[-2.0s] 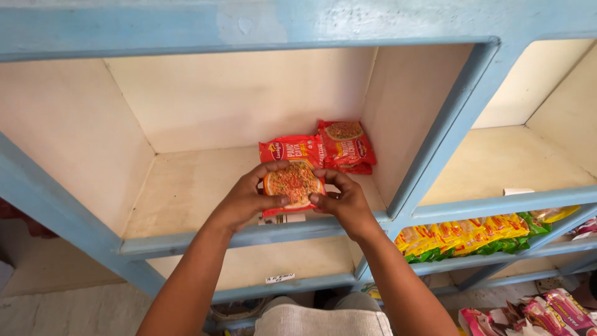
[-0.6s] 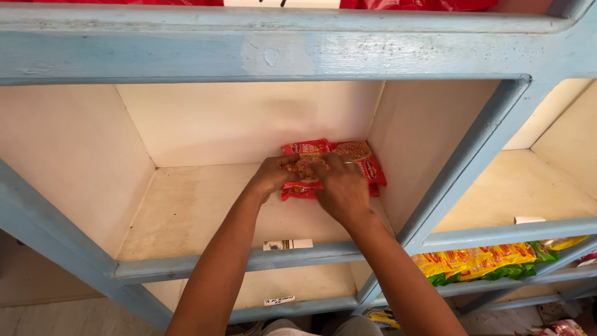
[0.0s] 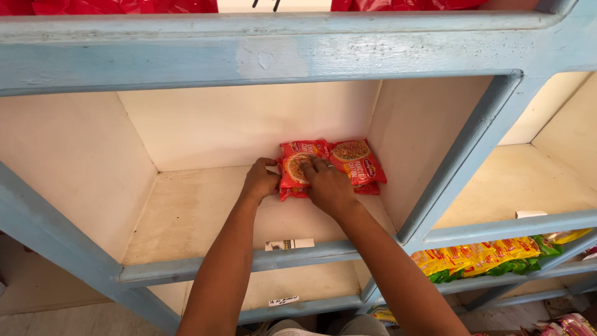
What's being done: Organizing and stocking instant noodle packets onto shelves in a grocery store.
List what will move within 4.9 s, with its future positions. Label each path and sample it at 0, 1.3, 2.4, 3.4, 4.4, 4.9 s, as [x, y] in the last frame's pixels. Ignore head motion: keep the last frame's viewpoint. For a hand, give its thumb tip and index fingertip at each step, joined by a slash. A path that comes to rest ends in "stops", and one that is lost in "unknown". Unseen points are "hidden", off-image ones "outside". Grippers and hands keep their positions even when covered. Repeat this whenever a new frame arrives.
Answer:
left hand: [283, 175]/[273, 163] [322, 164]/[316, 147] outside/[236, 333] outside outside outside
right hand: [312, 185]/[305, 163] [336, 163]/[339, 148] [302, 301]/[299, 301] outside outside outside

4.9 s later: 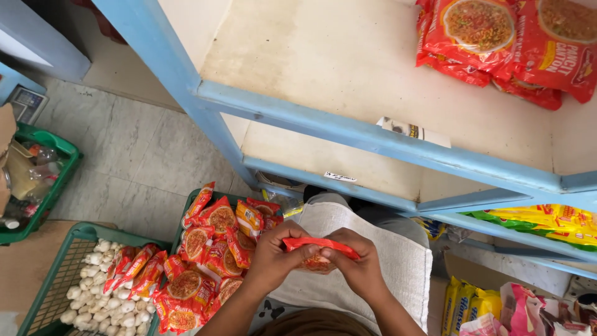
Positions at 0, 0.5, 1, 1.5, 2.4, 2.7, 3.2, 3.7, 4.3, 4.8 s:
red Pancit Canton noodle packet: [319, 254] [342, 252] [389, 230] [376, 243] [363, 215] [391, 200] [404, 56] [368, 47] [385, 32] [393, 11]
left hand: [314, 247]/[308, 244] [316, 234]/[317, 217] [332, 253]/[322, 247] [357, 278]/[378, 250] [352, 259]/[366, 225] [371, 248]/[393, 206] [386, 59]/[404, 29] [347, 54]/[358, 25] [368, 65]/[401, 32] [377, 30]/[411, 7]
right hand: [324, 253]/[322, 248] [372, 232]/[367, 229] [431, 214]/[421, 206] [402, 221]/[390, 210] [378, 260]/[380, 261] [409, 261]/[412, 257] [463, 97]/[455, 100] [449, 61]/[441, 37] [473, 45]/[458, 13] [475, 43]/[461, 10]

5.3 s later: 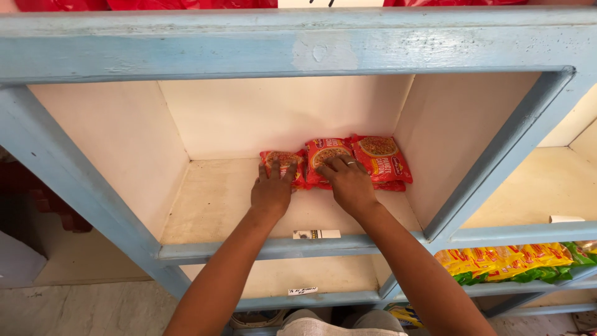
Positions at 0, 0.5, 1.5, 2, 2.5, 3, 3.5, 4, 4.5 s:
left hand: [295, 196]/[292, 166] [306, 185]/[294, 153] [243, 225]/[249, 211] outside outside outside outside outside outside
right hand: [336, 178]/[320, 168] [335, 180]/[319, 163] [334, 253]/[327, 246] outside outside outside outside outside outside

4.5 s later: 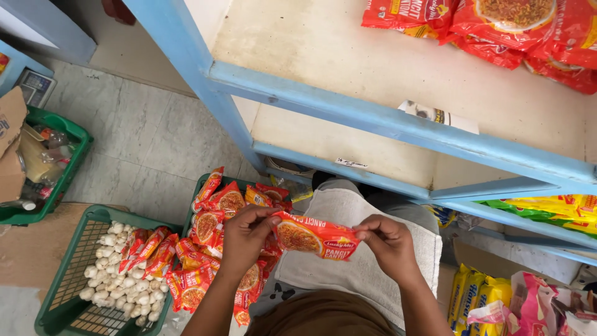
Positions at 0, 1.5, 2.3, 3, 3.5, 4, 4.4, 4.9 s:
red Pancit Canton noodle packet: [314, 237] [366, 252] [383, 224] [371, 192] outside outside outside outside
left hand: [276, 219]/[276, 213] [335, 227]/[334, 223] [337, 260]/[357, 249] [336, 242]/[346, 220] [357, 58]/[387, 2] [353, 7]/outside [367, 1]/outside outside
right hand: [361, 230]/[361, 230] [380, 247]/[378, 238] [423, 243]/[421, 205] [396, 250]/[398, 238] [439, 73]/[434, 25] [426, 17]/outside [435, 9]/outside outside

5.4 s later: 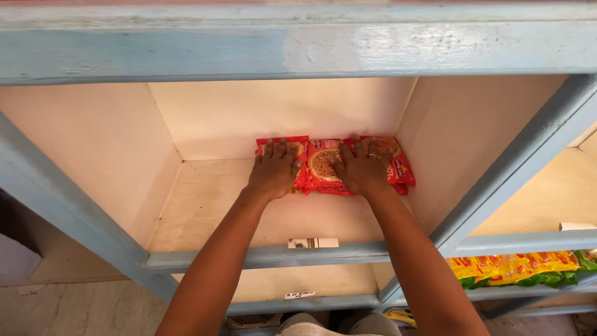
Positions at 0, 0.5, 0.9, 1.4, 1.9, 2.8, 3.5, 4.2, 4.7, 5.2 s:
left hand: [298, 161]/[295, 146] [285, 150]/[280, 123] outside outside outside outside outside outside outside outside
right hand: [334, 161]/[344, 142] [337, 173]/[345, 145] outside outside outside outside outside [306, 325]/[302, 335] [343, 314]/[339, 321] [346, 319]/[338, 317]

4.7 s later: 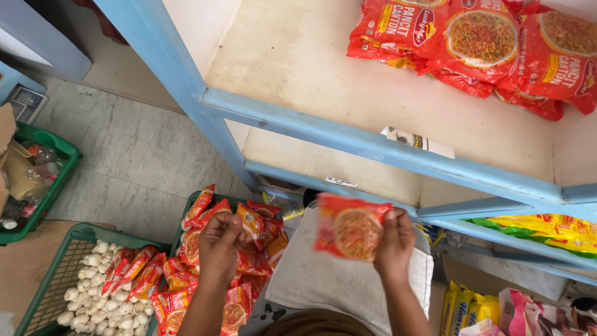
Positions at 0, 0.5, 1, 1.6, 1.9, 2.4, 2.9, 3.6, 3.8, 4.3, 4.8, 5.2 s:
red Pancit Canton noodle packet: [352, 229] [350, 244] [353, 245] [353, 237] [356, 262] [319, 102] [294, 31] [302, 21] [305, 8] outside outside outside
left hand: [237, 220]/[236, 221] [307, 214]/[309, 213] [313, 221]/[311, 221] [345, 255]/[346, 245] [357, 275]/[354, 252] [296, 156]/[289, 115] [282, 52]/[282, 20] [276, 59]/[294, 31] [281, 35]/[299, 12] [300, 18]/outside [301, 29]/outside [256, 103]/[253, 110]
right hand: [392, 214]/[384, 218] [395, 219]/[386, 215] [399, 223]/[386, 221] [362, 262]/[368, 224] [330, 274]/[337, 247] [326, 147]/[378, 79] [295, 79]/[306, 43] [279, 86]/[294, 43] [293, 66]/[300, 22] [304, 52]/[316, 6] [308, 40]/[313, 11] [295, 168]/[279, 162]

